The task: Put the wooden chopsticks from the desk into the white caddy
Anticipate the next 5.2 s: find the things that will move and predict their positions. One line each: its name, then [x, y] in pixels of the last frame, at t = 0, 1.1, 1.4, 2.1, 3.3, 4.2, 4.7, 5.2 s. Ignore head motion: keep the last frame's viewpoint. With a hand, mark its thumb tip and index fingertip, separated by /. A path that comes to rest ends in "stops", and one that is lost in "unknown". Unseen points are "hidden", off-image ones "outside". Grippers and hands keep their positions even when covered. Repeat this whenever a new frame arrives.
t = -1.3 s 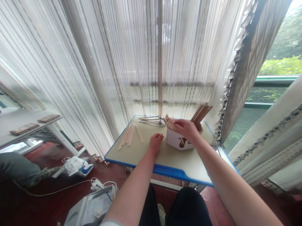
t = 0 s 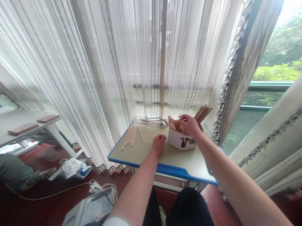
wooden chopstick: [141, 134] [141, 134] [141, 134] [147, 135] [153, 125] [205, 117] [194, 128] [198, 130]
left hand: [165, 136]/[166, 139] [159, 135]/[160, 135] [131, 135]/[129, 131] [133, 140]/[131, 137] [136, 142]/[134, 140] [162, 127]/[162, 128] [166, 137]/[169, 132] [166, 138]/[168, 132]
right hand: [178, 120]/[180, 119] [180, 124]/[188, 117] [146, 140]/[145, 137] [151, 140]/[150, 142] [152, 132]/[150, 131] [196, 120]/[194, 121] [192, 122]/[192, 123] [194, 127]/[206, 123]

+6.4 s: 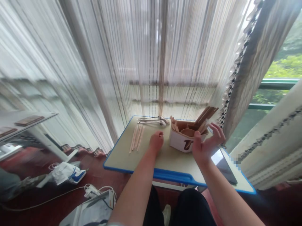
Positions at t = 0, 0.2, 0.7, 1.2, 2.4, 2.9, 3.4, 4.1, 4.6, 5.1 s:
wooden chopstick: [141, 138] [141, 138] [142, 137] [155, 141] [199, 128] [210, 128] [228, 123] [208, 124] [206, 128] hidden
left hand: [159, 137]/[161, 133] [136, 138]/[135, 133] [132, 143]/[130, 142] [135, 143]/[133, 142] [138, 143]/[135, 142] stops
right hand: [197, 134]/[208, 126] [166, 138]/[165, 131] [143, 146]/[142, 144] [160, 150]/[159, 149] [198, 128]/[193, 127] [208, 130]/[210, 120] [220, 122]/[215, 118] [203, 126]/[199, 126] [209, 126]/[210, 120] [204, 120]/[205, 120]

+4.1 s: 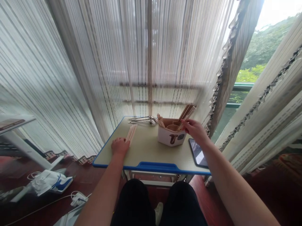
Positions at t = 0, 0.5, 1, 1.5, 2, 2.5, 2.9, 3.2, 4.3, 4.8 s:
wooden chopstick: [133, 133] [133, 133] [133, 133] [133, 133] [133, 133] [142, 135] [144, 135] [143, 137] [142, 134] [141, 134]
right hand: [183, 120]/[181, 121] [187, 120]/[189, 116] [185, 116]/[185, 116] [179, 118]/[180, 112] [137, 140]/[133, 136] [140, 139]/[141, 139] [142, 137]/[141, 137] [141, 136]/[139, 137] [138, 133]/[139, 134] [137, 135]/[138, 135]

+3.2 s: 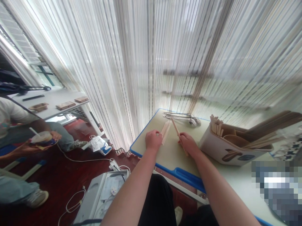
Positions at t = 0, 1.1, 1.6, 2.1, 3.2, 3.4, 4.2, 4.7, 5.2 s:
wooden chopstick: [179, 136] [179, 132] [178, 132] [251, 119] [268, 139] [265, 137] [256, 139] hidden hidden
left hand: [159, 134]/[159, 133] [160, 134]/[159, 134] [160, 134]/[159, 134] [163, 134]/[160, 133] [204, 149]/[205, 141] [204, 149]/[204, 141] [203, 148]/[202, 140] [191, 139]/[189, 133] [154, 134]/[152, 129]
right hand: [181, 136]/[177, 136] [179, 133]/[179, 134] [178, 134]/[178, 135] [246, 133]/[246, 132] outside [295, 136]/[288, 130] [255, 145]/[255, 143] [242, 156]/[261, 152] [166, 140]/[164, 137]

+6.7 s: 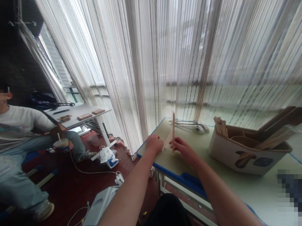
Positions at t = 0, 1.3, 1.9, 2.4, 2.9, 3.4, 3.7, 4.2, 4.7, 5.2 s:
wooden chopstick: [173, 133] hidden [267, 136] hidden hidden hidden hidden hidden hidden hidden
wooden chopstick: [168, 138] [168, 138] [168, 138] [171, 137] [173, 136] [180, 136] [182, 138] [175, 131] [178, 125] [186, 130]
left hand: [161, 140]/[159, 138] [201, 140]/[198, 130] [209, 149]/[208, 142] [177, 136]/[179, 132] [161, 138]/[163, 136] [163, 139]/[164, 138] stops

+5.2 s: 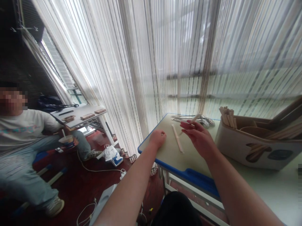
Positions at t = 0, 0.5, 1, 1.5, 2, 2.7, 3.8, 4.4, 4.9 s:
wooden chopstick: [189, 124] [196, 133] outside outside hidden hidden hidden hidden hidden
wooden chopstick: [177, 138] [177, 138] [177, 138] [177, 138] [177, 138] [186, 130] hidden outside hidden
left hand: [165, 134]/[165, 134] [166, 134]/[165, 135] [172, 135]/[169, 136] [199, 136]/[197, 130] [170, 126]/[173, 130] [169, 130]/[170, 128] [216, 134]/[216, 130] [224, 136]/[218, 133] [207, 130]/[206, 127]
right hand: [190, 130]/[187, 122] [201, 123]/[198, 128] outside outside [216, 130]/[212, 127] [194, 138]/[194, 138] outside outside [267, 98]/[259, 92]

